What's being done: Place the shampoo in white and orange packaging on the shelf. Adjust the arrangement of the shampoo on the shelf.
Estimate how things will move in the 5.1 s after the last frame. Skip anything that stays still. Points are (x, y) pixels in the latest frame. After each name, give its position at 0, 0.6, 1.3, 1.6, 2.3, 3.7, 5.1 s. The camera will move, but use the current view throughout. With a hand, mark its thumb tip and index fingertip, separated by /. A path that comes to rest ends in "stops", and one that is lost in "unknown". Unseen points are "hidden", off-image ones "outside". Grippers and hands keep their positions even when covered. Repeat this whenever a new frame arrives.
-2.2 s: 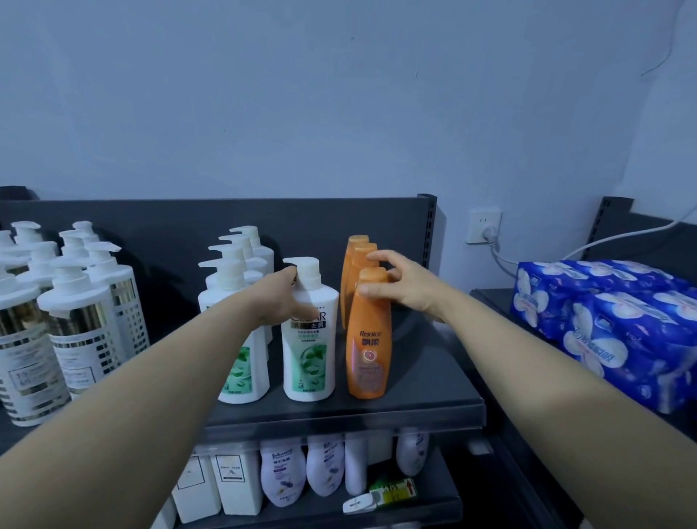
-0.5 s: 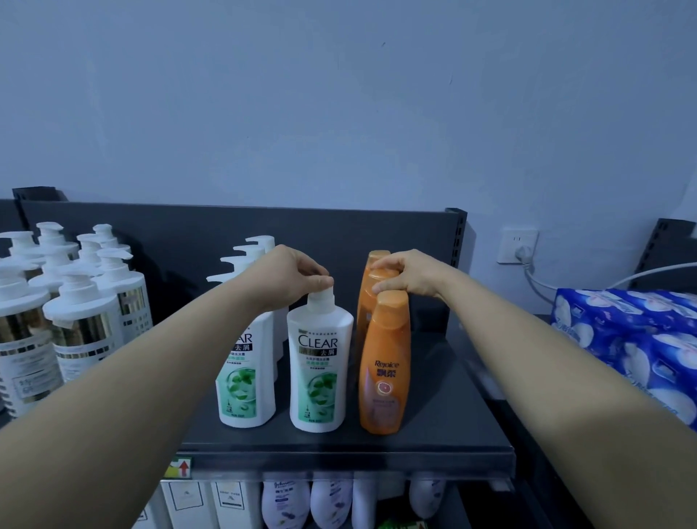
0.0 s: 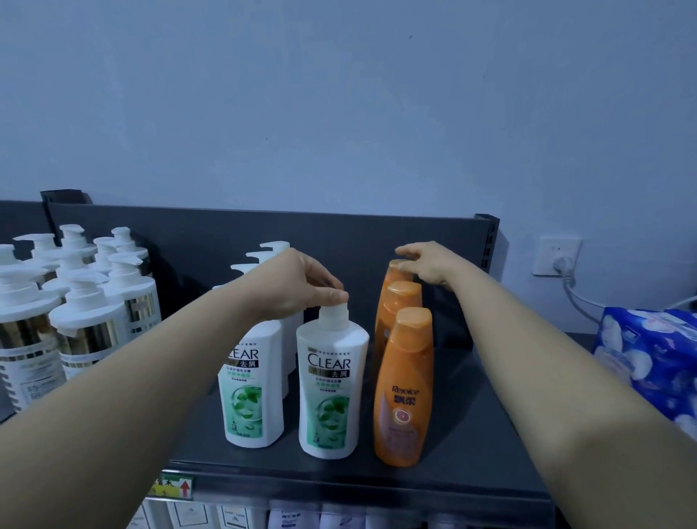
white and green Clear pump bottle: (331, 384) (331, 384) (314, 391) (312, 389) (316, 385) (332, 365) (332, 365)
white and green Clear pump bottle: (252, 380) (252, 380) (252, 380) (252, 376) (242, 375) (232, 339) (232, 339)
left hand: (347, 291)/(344, 290) (347, 293)/(343, 290) (253, 366)/(190, 308) (277, 374)/(220, 310) (266, 374)/(217, 317) (19, 434)/(27, 388) outside
right hand: (394, 264)/(396, 249) (386, 273)/(388, 261) (310, 327)/(358, 285) (296, 360)/(357, 312) (293, 376)/(342, 322) (137, 438)/(175, 397) outside

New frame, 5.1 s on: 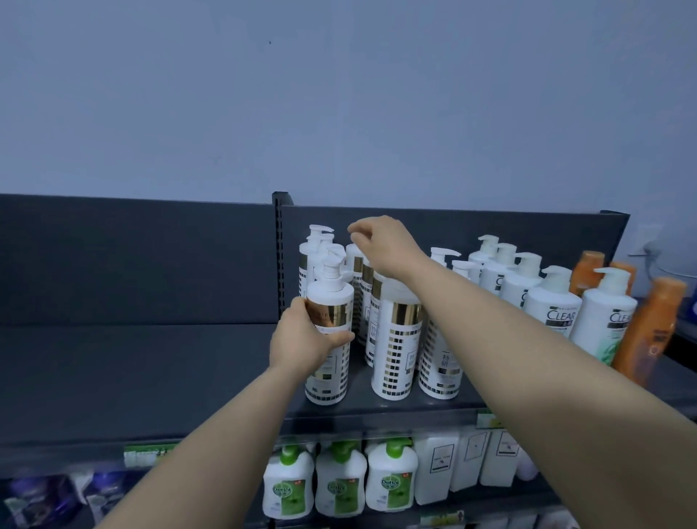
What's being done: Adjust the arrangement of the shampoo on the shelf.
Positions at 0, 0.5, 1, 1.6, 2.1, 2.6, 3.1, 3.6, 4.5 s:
left hand: (354, 331)/(318, 309) (293, 284)/(293, 286) (310, 288)/(309, 280) (307, 275)/(306, 270) (320, 270)/(317, 256) (329, 276)/(325, 267) (328, 275)/(320, 267) (330, 274)/(320, 267) (315, 270)/(300, 259)
right hand: (359, 231)/(349, 234) (333, 252)/(341, 251) (337, 255)/(342, 254) (332, 234)/(337, 245) (331, 242)/(331, 243) (327, 252)/(326, 249) (319, 249)/(327, 251) (319, 254)/(321, 252) (337, 253)/(327, 243)

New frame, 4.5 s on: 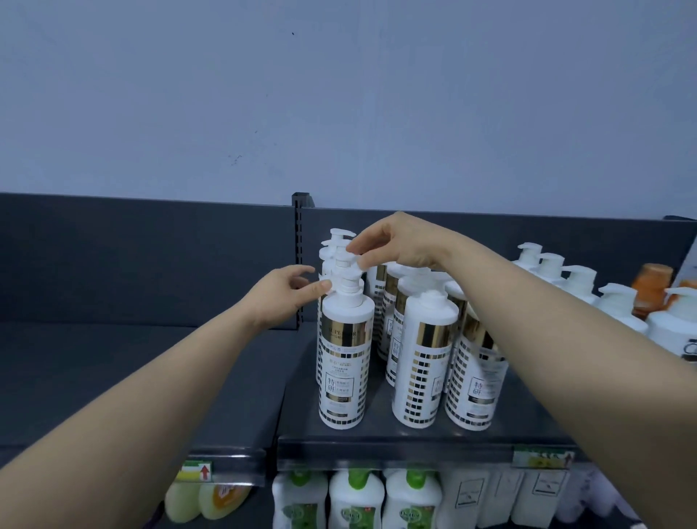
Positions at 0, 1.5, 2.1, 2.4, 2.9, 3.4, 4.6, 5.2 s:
left hand: (332, 282)/(318, 267) (366, 332)/(336, 299) (319, 242)/(315, 237) (324, 240)/(327, 244) (334, 266)/(334, 255) (337, 265)/(336, 255) (428, 302)/(408, 276) (452, 332)/(432, 299)
right hand: (358, 264)/(347, 252) (352, 282)/(350, 268) (371, 230)/(353, 230) (348, 242)/(342, 240) (338, 246)/(343, 245) (337, 245)/(329, 243) (454, 283)/(440, 271) (445, 280)/(445, 286)

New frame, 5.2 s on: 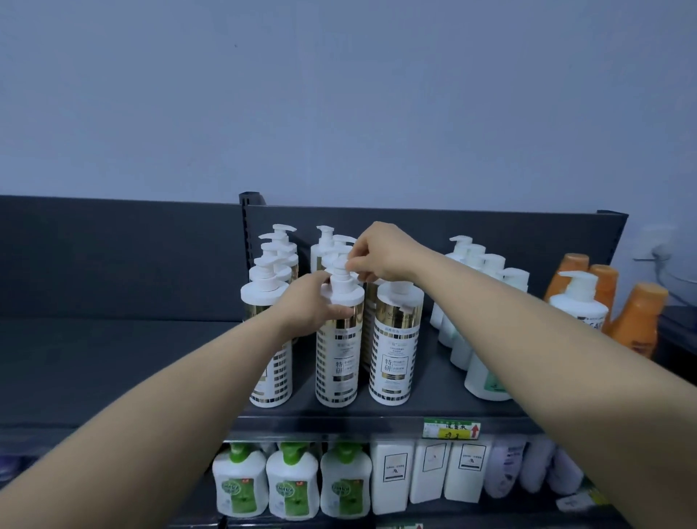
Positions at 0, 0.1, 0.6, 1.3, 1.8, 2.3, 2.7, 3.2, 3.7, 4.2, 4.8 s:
white and gold pump bottle: (320, 257) (320, 257) (320, 257) (320, 257) (320, 257) (320, 257) (320, 257) (321, 253) (322, 251) (327, 248) (336, 243)
left hand: (354, 311)/(344, 283) (349, 311)/(340, 283) (303, 238)/(308, 229) (299, 250)/(292, 257) (301, 227)/(300, 230) (296, 224)/(295, 230) (292, 221)/(290, 229) (291, 222)/(291, 230) (296, 222)/(296, 229) (353, 251)/(338, 231) (357, 337)/(323, 303)
right hand: (349, 264)/(352, 271) (345, 267)/(349, 272) (350, 249)/(346, 235) (331, 256)/(324, 249) (346, 238)/(344, 228) (333, 244)/(341, 247) (335, 222)/(346, 229) (324, 233)/(332, 235) (328, 231)/(344, 237) (377, 264)/(392, 238) (380, 333)/(401, 306)

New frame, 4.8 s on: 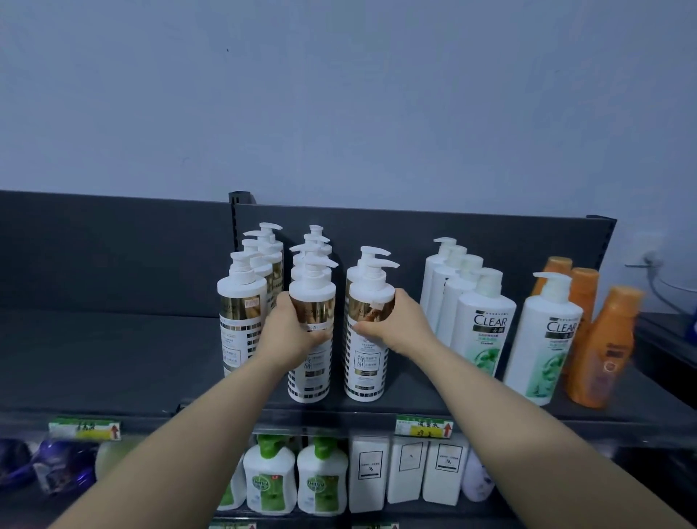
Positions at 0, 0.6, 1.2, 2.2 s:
left hand: (330, 331)/(299, 298) (327, 330)/(298, 295) (328, 310)/(299, 285) (319, 348)/(299, 314)
right hand: (353, 328)/(376, 302) (392, 290)/(389, 280) (363, 274)/(354, 290) (343, 350)/(359, 326)

